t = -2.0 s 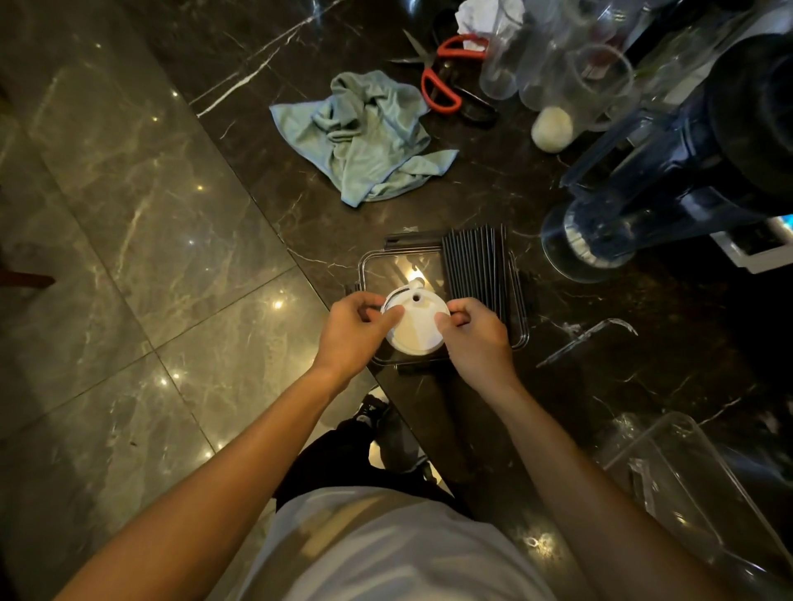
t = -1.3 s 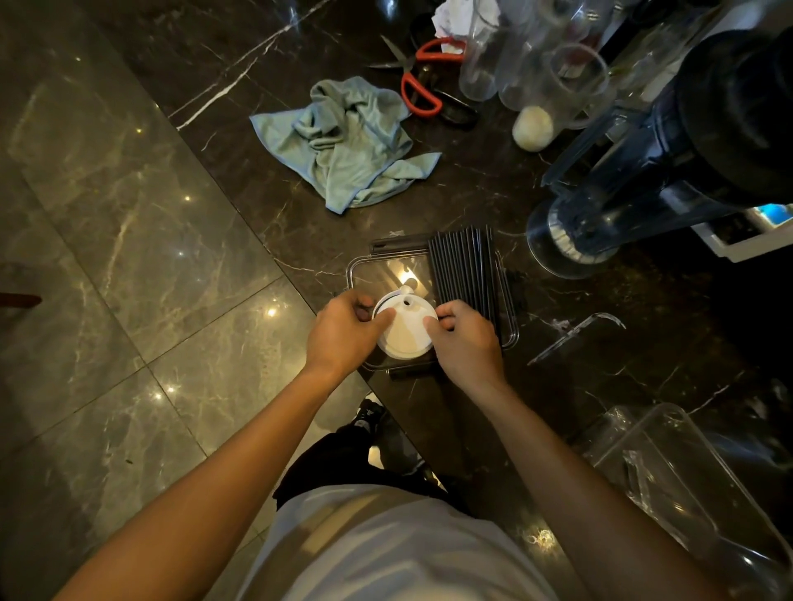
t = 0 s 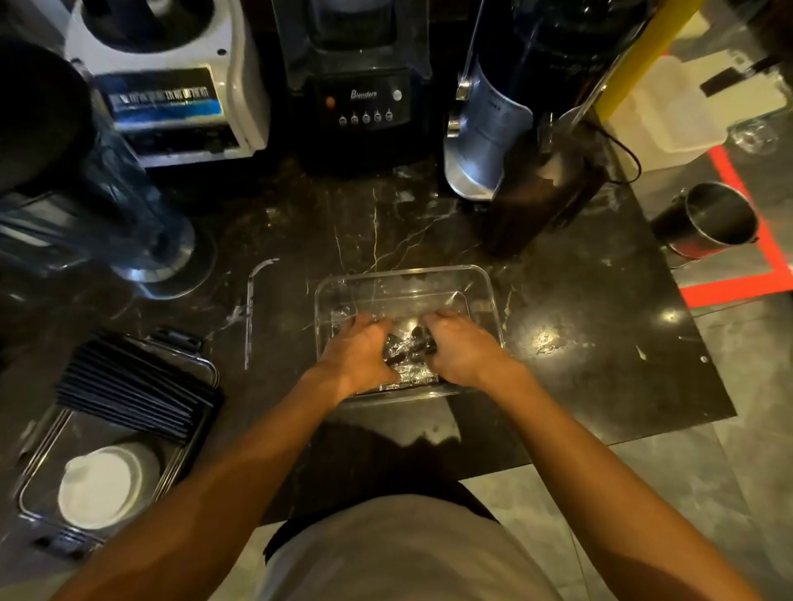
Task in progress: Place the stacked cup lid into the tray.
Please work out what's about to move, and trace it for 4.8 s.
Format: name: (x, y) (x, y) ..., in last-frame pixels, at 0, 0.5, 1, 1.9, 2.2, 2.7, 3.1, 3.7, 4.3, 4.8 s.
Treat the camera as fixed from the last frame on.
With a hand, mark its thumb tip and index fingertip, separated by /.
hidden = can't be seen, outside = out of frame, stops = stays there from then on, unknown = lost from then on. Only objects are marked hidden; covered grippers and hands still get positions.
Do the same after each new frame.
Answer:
bundle of plastic-wrapped cutlery: (409, 352) (406, 352) (406, 333) (412, 312) (414, 317) (396, 317) (324, 300) (349, 310) (388, 333) (319, 302)
left hand: (395, 378)/(398, 329) (393, 354)/(392, 338) (388, 321)/(385, 302) (407, 347)/(408, 313) (409, 334)/(403, 293) (389, 301)/(396, 315) (318, 275)/(329, 275) (363, 297)/(365, 297) (397, 304)/(413, 306) (325, 286)/(326, 281)
right hand: (427, 356)/(419, 328) (434, 350)/(431, 341) (443, 297)/(441, 306) (455, 312)/(447, 313) (444, 332)/(439, 334) (408, 333)/(402, 327) (406, 358)/(414, 345) (421, 307)/(417, 315) (427, 321)/(411, 303) (395, 371)/(397, 358)

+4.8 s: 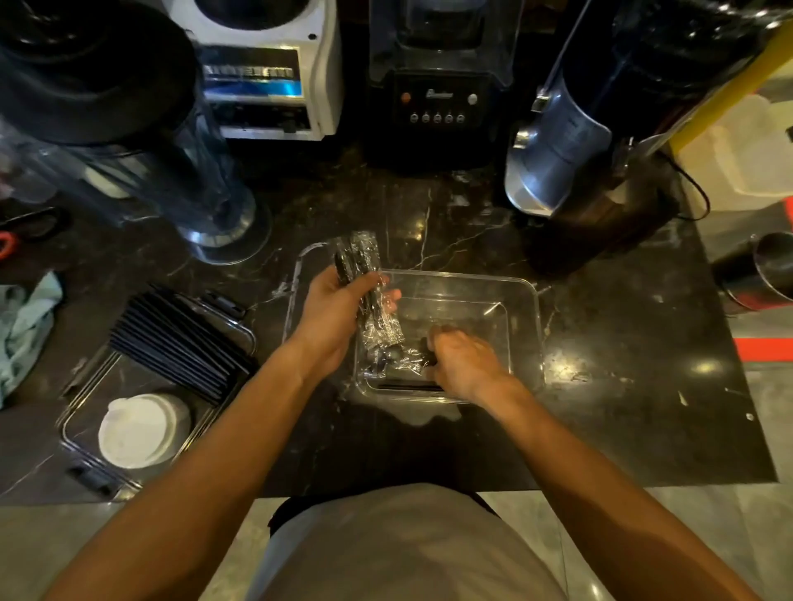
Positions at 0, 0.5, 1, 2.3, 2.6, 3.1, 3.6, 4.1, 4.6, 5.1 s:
bundle of plastic-wrapped cutlery: (369, 291) (322, 298) (326, 301) (352, 289) (360, 290) (443, 309) (463, 324) (459, 342) (476, 341) (475, 327)
left hand: (377, 277)/(378, 272) (318, 286)/(320, 281) (321, 290)/(323, 283) (351, 275)/(356, 272) (359, 276)/(362, 272) (449, 295)/(453, 300) (489, 317)/(478, 319) (474, 347)/(483, 329) (464, 326)/(492, 296) (463, 350)/(467, 332)
right hand: (426, 371)/(430, 359) (426, 329)/(407, 332) (422, 340)/(385, 321) (421, 368)/(424, 357) (435, 348)/(438, 349) (460, 309)/(449, 317) (453, 324)/(472, 316) (480, 358)/(470, 340) (485, 365)/(480, 342) (499, 349)/(489, 332)

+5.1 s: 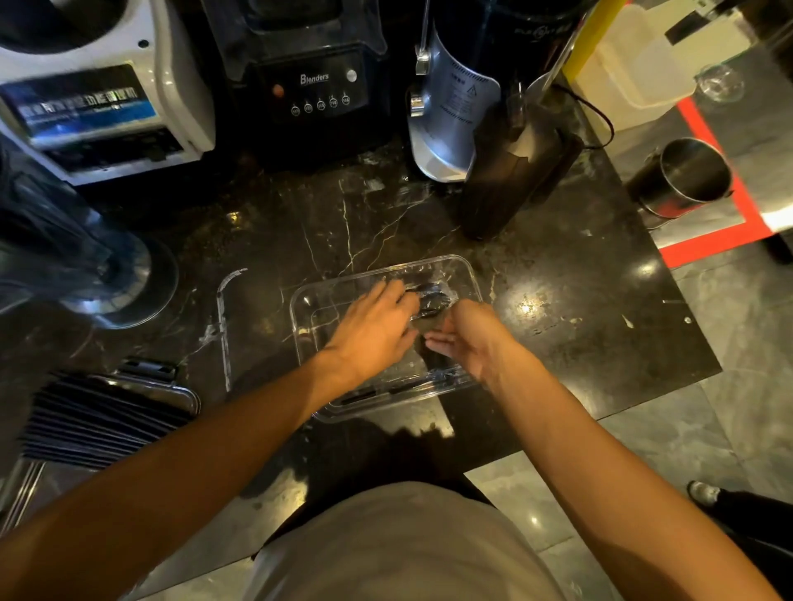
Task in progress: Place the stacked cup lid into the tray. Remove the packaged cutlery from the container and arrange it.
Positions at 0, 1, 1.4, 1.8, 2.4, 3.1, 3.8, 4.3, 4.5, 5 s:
bundle of plastic-wrapped cutlery: (428, 306) (412, 307) (404, 301) (401, 298) (409, 307) stops
bundle of black straws: (99, 421) (99, 421) (99, 421) (99, 421) (99, 421) (99, 421) (99, 421) (120, 429) (130, 426) (138, 410)
left hand: (414, 342)/(414, 323) (383, 332)/(390, 318) (373, 306)/(376, 300) (389, 312)/(372, 284) (380, 333)/(387, 303) (375, 379)/(393, 376) (201, 332)/(198, 309) (45, 460)/(41, 391) (68, 467)/(58, 394) (95, 459)/(107, 385)
right hand: (448, 332)/(435, 316) (447, 304)/(445, 300) (441, 281)/(442, 276) (458, 302)/(447, 278) (422, 373)/(423, 365) (437, 361)/(438, 364) (221, 296)/(223, 277) (104, 439)/(142, 385) (103, 461)/(145, 394) (135, 479)/(153, 397)

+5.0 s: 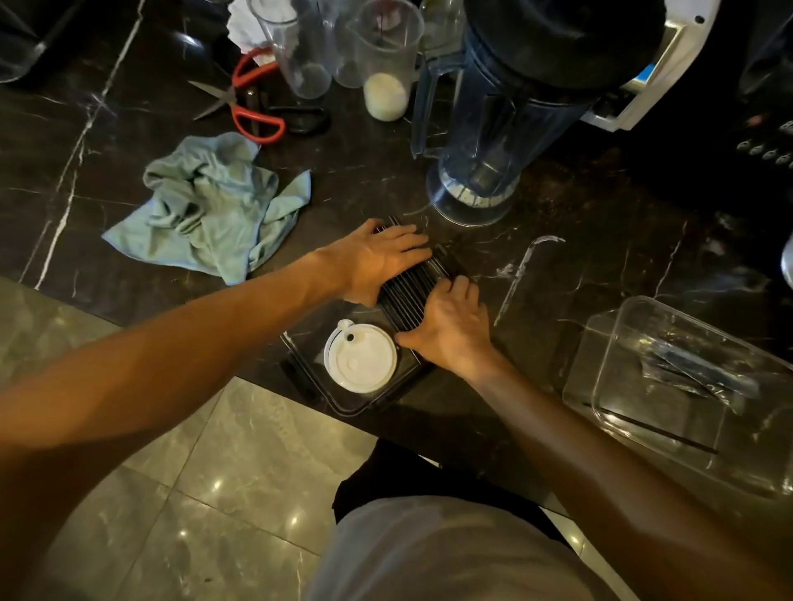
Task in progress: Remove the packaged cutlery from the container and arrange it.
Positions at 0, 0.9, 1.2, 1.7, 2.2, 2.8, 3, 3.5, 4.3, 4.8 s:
bundle of black straws: (410, 285) (429, 275) (518, 279) (677, 376) (630, 398) (624, 410) (622, 409) (624, 411) (641, 413) (636, 412)
left hand: (384, 301)/(426, 255) (423, 281)/(424, 268) (525, 288)/(525, 272) (681, 386)/(701, 372) (641, 419)/(658, 406) (641, 423)/(655, 396) (629, 414)/(641, 391) (632, 414)/(634, 394) (649, 394)/(651, 381) (635, 391)/(652, 380)
right hand: (398, 336)/(443, 287) (437, 300)/(450, 276) (543, 307)/(550, 292) (708, 402)/(705, 383) (693, 426)/(685, 412) (694, 439)/(682, 414) (693, 435)/(685, 412) (698, 427)/(687, 406) (727, 413)/(714, 409) (720, 411)/(708, 390)

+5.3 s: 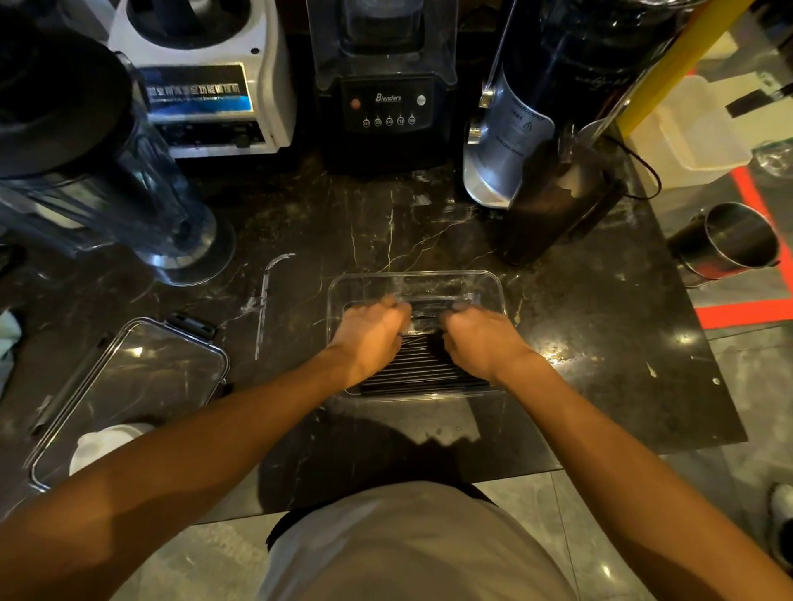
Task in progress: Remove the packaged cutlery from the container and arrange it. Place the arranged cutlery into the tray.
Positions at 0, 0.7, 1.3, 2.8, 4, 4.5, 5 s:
stack of white cup lids: (104, 445) (104, 445) (104, 445) (143, 413) (393, 327) (373, 319) (377, 317)
bundle of plastic-wrapped cutlery: (425, 315) (418, 310) hidden (456, 306) stops
left hand: (395, 336)/(403, 327) (404, 331)/(404, 290) (257, 320)/(239, 274) (125, 425)/(111, 419) (397, 334)/(389, 325) (393, 322)/(360, 310) (390, 327)/(372, 303)
right hand: (449, 336)/(448, 329) (440, 324)/(437, 302) (272, 288)/(274, 259) (134, 404)/(144, 391) (408, 308)/(408, 315) (386, 312)/(392, 312) (392, 313)/(399, 308)

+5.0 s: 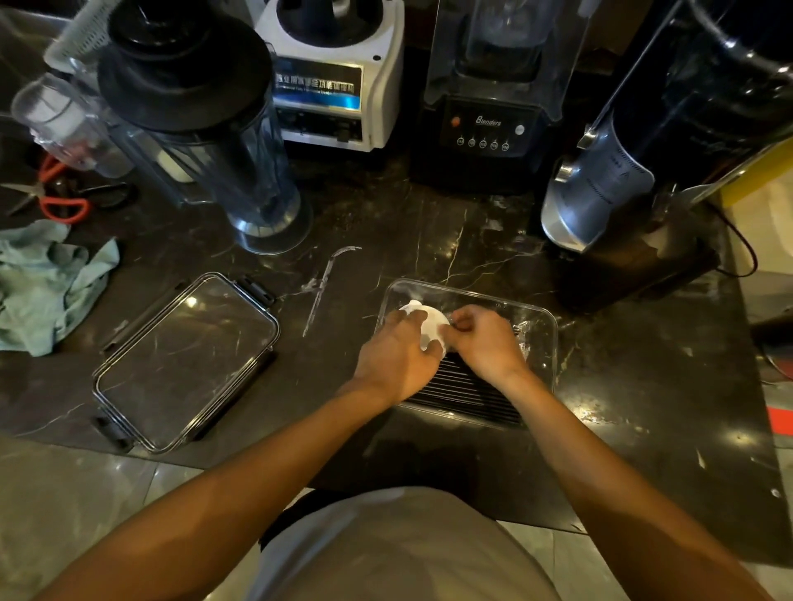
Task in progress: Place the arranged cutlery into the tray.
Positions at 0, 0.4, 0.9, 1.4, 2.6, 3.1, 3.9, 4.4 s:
clear container lid with black latches: (186, 362) (186, 362) (186, 362) (188, 358) (228, 288) (395, 328) (474, 355) (464, 351)
left hand: (437, 339)/(424, 312) (383, 306)/(385, 295) (237, 343)/(231, 330) (209, 425)/(205, 395) (142, 216)/(140, 209) (341, 258)/(337, 250) (400, 308)/(397, 285) (384, 309)/(389, 298)
right hand: (441, 326)/(448, 324) (413, 293)/(415, 278) (268, 336)/(260, 296) (250, 386)/(231, 358) (307, 259)/(310, 275) (484, 283)/(477, 310) (558, 345)/(560, 356) (552, 339)/(558, 346)

